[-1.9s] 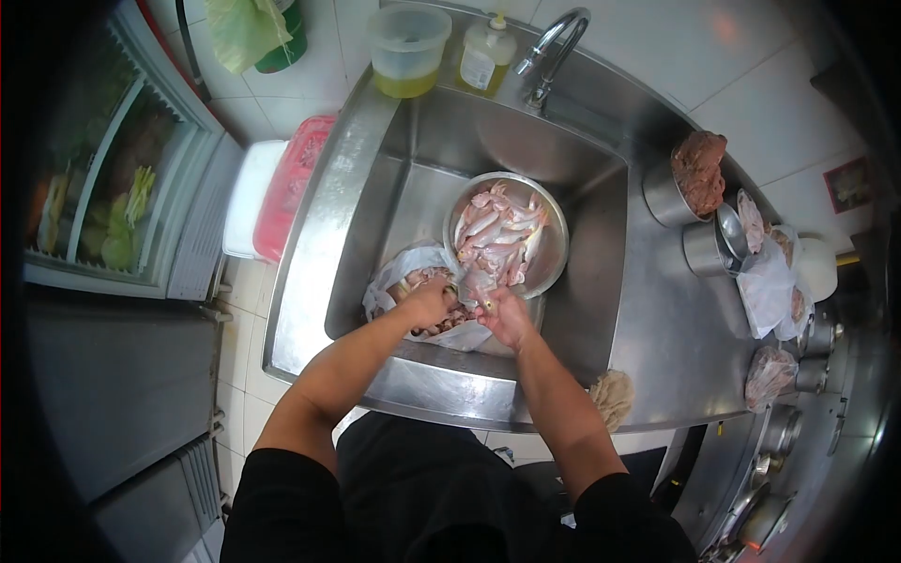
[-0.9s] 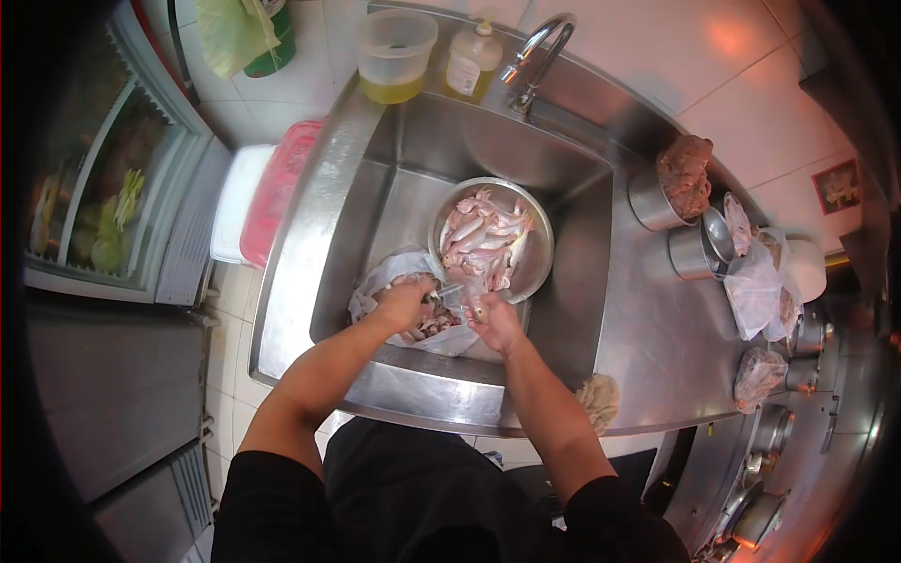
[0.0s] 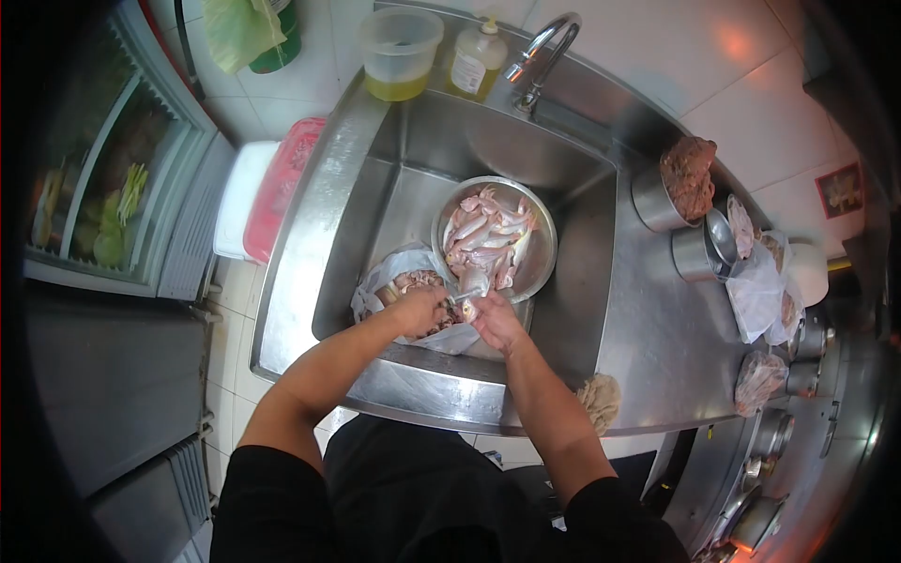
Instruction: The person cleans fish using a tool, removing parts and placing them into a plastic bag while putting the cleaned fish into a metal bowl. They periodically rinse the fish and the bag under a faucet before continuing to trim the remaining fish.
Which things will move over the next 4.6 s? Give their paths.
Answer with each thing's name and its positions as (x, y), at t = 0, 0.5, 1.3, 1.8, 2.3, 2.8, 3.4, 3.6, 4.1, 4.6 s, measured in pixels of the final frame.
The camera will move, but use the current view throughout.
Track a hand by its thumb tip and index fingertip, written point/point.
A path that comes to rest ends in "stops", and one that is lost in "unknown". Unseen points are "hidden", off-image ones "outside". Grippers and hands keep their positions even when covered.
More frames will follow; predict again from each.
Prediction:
black-handled kitchen scissors: (449, 304) (438, 284) (454, 299) (446, 279) (436, 275) (436, 267) (452, 296) (434, 290) (417, 276) (413, 269)
small pink-silver fish: (473, 291) (483, 288) (470, 286) (467, 288) (463, 282) (479, 298) (490, 291) (478, 291) (452, 260) (436, 253)
left hand: (443, 311)/(443, 296) (433, 297)/(433, 280) (445, 307)/(443, 294) (442, 288)/(433, 281) (431, 280)/(418, 280) (445, 280)/(432, 275) (457, 311)/(449, 297) (452, 296)/(449, 296) (434, 278)/(435, 279) (431, 277)/(433, 273)
right hand: (473, 298)/(468, 287) (475, 291)/(471, 282) (464, 300)/(466, 291) (465, 298)/(468, 287) (470, 299)/(474, 281) (475, 294)/(472, 289) (475, 287)/(478, 282) (470, 282)/(474, 276) (445, 285)/(446, 275) (445, 282)/(445, 267)

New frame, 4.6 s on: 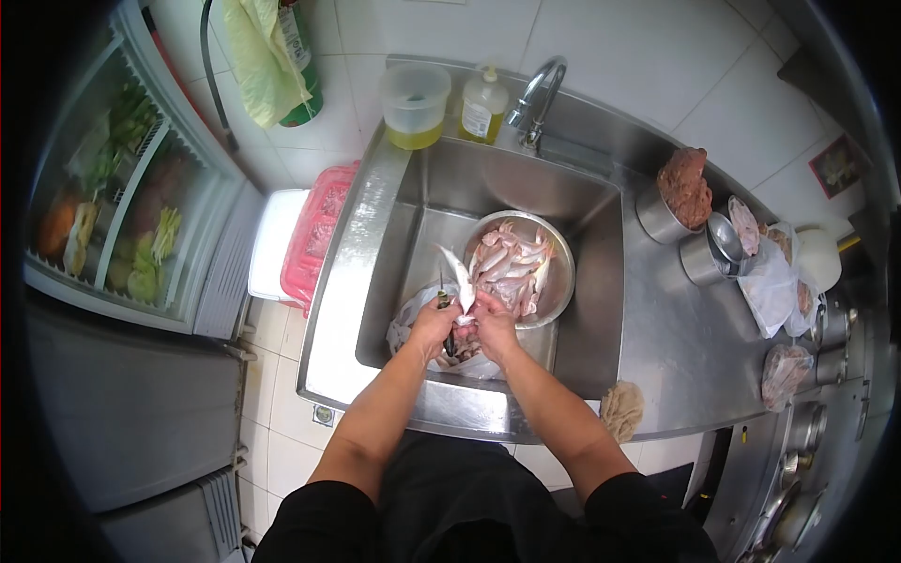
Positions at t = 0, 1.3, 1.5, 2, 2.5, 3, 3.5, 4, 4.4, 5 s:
black-handled kitchen scissors: (443, 298) (451, 311) (455, 313) (441, 308) (413, 295) (425, 304) (445, 315) (435, 312) (419, 305) (428, 315)
small pink-silver fish: (463, 283) (480, 307) (488, 306) (470, 306) (433, 302) (445, 311) (464, 321) (460, 322) (450, 310) (454, 326)
left hand: (460, 304)/(462, 301) (467, 318)/(464, 315) (471, 321)/(467, 317) (451, 315)/(437, 310) (429, 304)/(412, 298) (433, 317)/(425, 312) (457, 332)/(454, 324) (446, 324)/(443, 318) (433, 315)/(431, 316) (442, 327)/(439, 327)
right hand: (473, 307)/(473, 295) (467, 315)/(462, 318) (470, 318)/(471, 323) (455, 313)/(459, 330) (466, 324)/(471, 333) (459, 334)/(471, 327) (469, 324)/(471, 312) (465, 330)/(464, 319) (476, 328)/(476, 328) (468, 328)/(468, 325)

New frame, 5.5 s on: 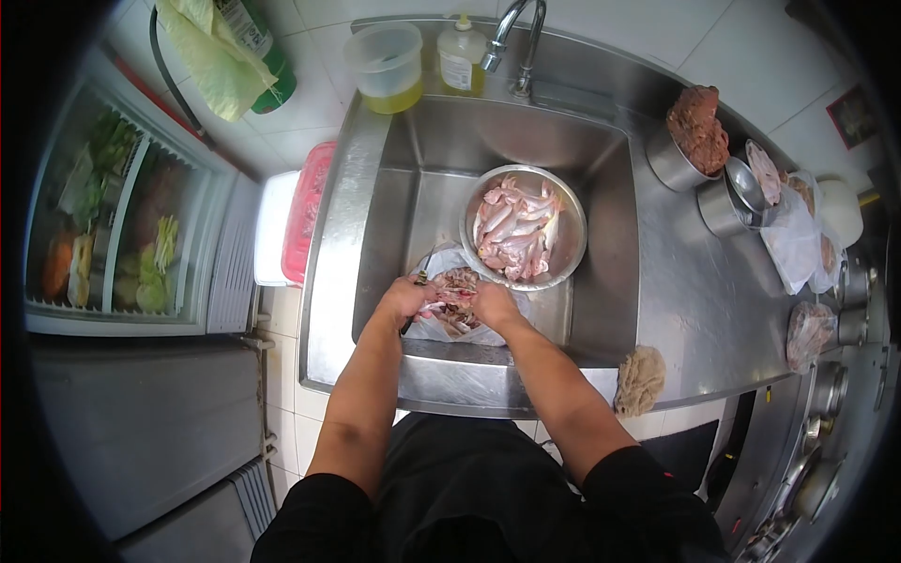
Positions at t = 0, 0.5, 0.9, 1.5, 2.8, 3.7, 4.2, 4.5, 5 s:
black-handled kitchen scissors: (421, 279) (418, 279) (432, 287) (420, 283) hidden (437, 188) (454, 175) (454, 185) (462, 210)
left hand: (436, 292)/(434, 291) (436, 290)/(437, 288) (446, 304)/(448, 300) (439, 296)/(442, 294) (513, 122)/(509, 113) (437, 177)/(460, 179) (446, 163)/(461, 168) (444, 165)/(459, 174) (478, 222)/(452, 212)
right hand: (475, 294)/(478, 294) (471, 287)/(478, 282) (472, 301)/(472, 292) (489, 287)/(482, 289) (486, 285)/(484, 280) (433, 129)/(430, 134) (446, 124)/(445, 121) (467, 114)/(461, 112) (455, 184)/(451, 185)

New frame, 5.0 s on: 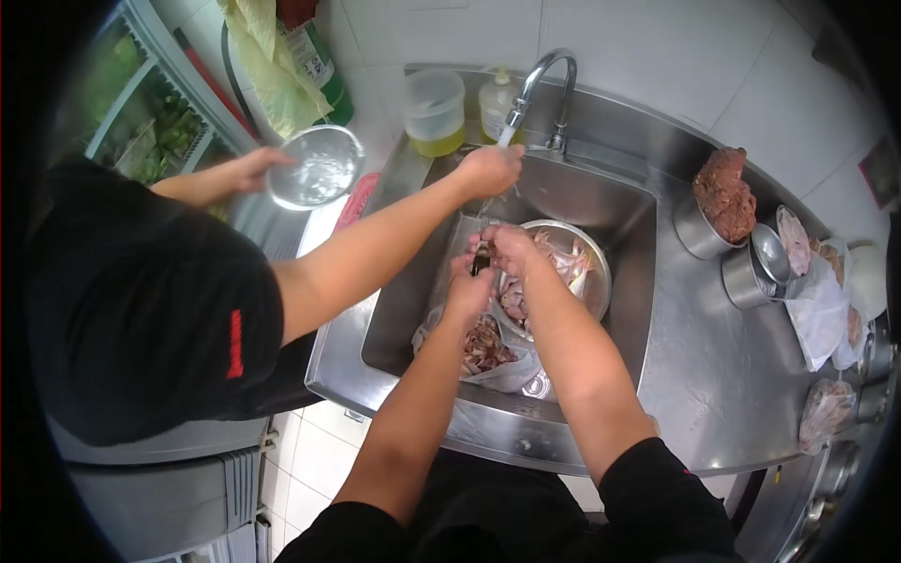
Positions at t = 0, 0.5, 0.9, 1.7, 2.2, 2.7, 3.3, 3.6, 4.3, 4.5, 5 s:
black-handled kitchen scissors: (481, 256) (492, 286) (513, 304) (498, 342) hidden hidden (504, 354) (477, 339) (447, 317) stops
left hand: (493, 270)/(473, 257) (494, 287)/(496, 287) (516, 311)/(514, 313) (504, 354)/(497, 340) (504, 330)/(506, 308) (652, 388)/(654, 361) (506, 373)/(491, 350) (482, 349)/(465, 346) (444, 342)/(432, 321) stops
right hand: (479, 231)/(476, 231) (540, 286)/(544, 278) (639, 257)/(657, 249) (615, 340)/(628, 320) (565, 368)/(566, 365) (671, 339)/(663, 340) (573, 314)/(570, 322) (553, 295)/(544, 297) (502, 371)/(497, 366) (506, 379)/(505, 380) (529, 376)/(528, 375)

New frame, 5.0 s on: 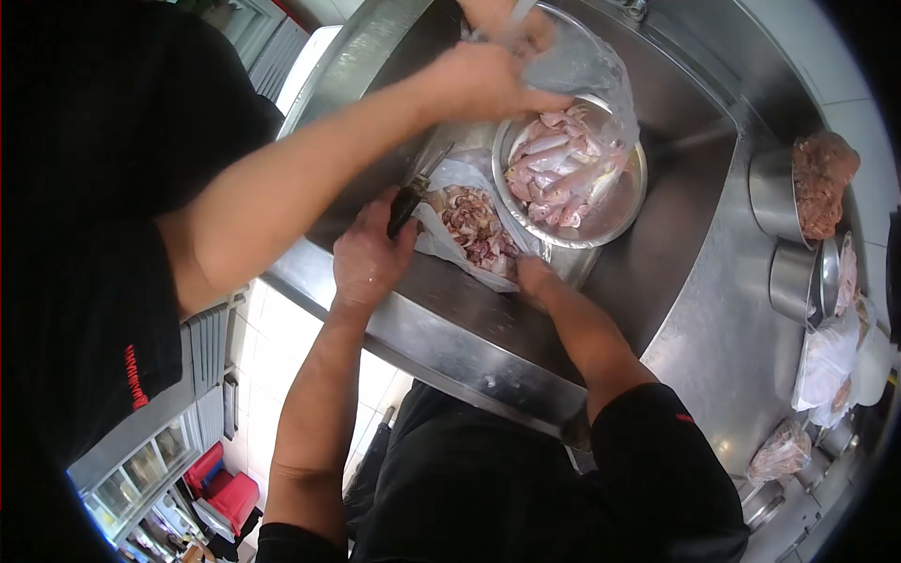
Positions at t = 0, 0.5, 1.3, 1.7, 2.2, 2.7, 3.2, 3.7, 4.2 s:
black-handled kitchen scissors: (417, 186) (416, 187) (417, 183) (416, 187) (415, 199) (556, 137) (603, 49) outside outside
small pink-silver fish: hidden hidden hidden (511, 268) (517, 260) (528, 253) (548, 193) (503, 64) hidden
left hand: (411, 224)/(394, 189) (408, 222)/(393, 189) (411, 220)/(394, 187) (410, 222)/(395, 190) (411, 228)/(395, 199) (552, 158)/(538, 137) (576, 48)/(572, 29) outside outside
right hand: (519, 274)/(518, 271) (505, 282)/(518, 273) (488, 265)/(513, 254) (497, 259)/(498, 264) (516, 260)/(508, 261) (525, 227)/(518, 229) (553, 180)/(554, 176) (502, 16)/(503, 23) (499, 102)/(500, 102)

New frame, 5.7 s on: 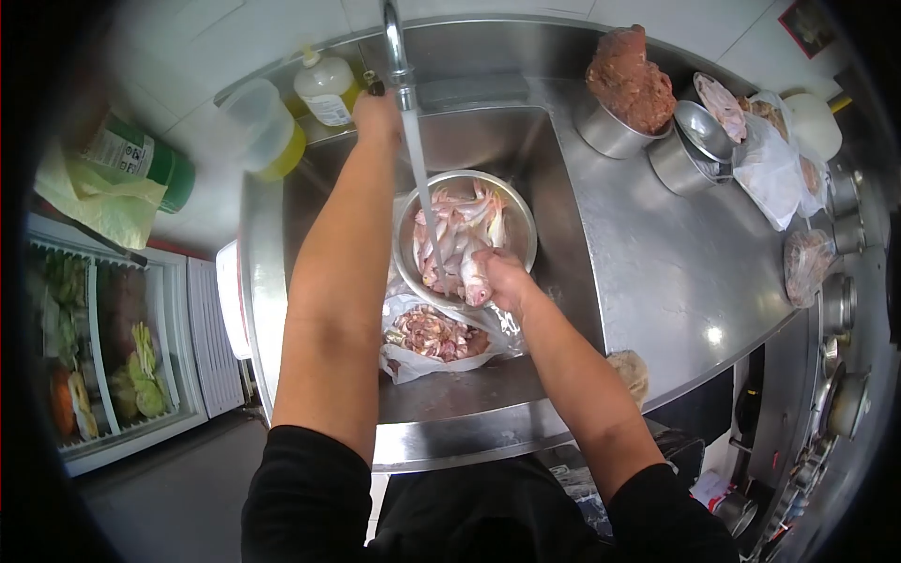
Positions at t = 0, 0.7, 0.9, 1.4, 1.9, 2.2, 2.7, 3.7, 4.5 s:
black-handled kitchen scissors: (373, 82) (394, 202) (407, 295) (382, 328) (393, 330) (392, 332) (408, 349) (394, 325) (402, 324)
small pink-silver fish: (474, 274) (448, 295) (442, 315) (422, 332) (433, 333) (434, 324) (434, 322) (424, 315) (428, 314)
left hand: (388, 90)/(388, 93) (409, 205)/(395, 206) (407, 301)/(397, 295) (392, 337)/(382, 332) (394, 343)/(388, 329) (398, 351)/(396, 336) (398, 357)/(399, 341) (398, 341)/(391, 333) (406, 344)/(398, 333)
right hand: (475, 256)/(467, 253) (439, 273)/(440, 267) (426, 294)/(429, 280) (408, 314)/(408, 307) (420, 302)/(415, 309) (425, 299)/(423, 295) (423, 297)/(424, 292) (427, 332)/(421, 301) (435, 327)/(436, 282)

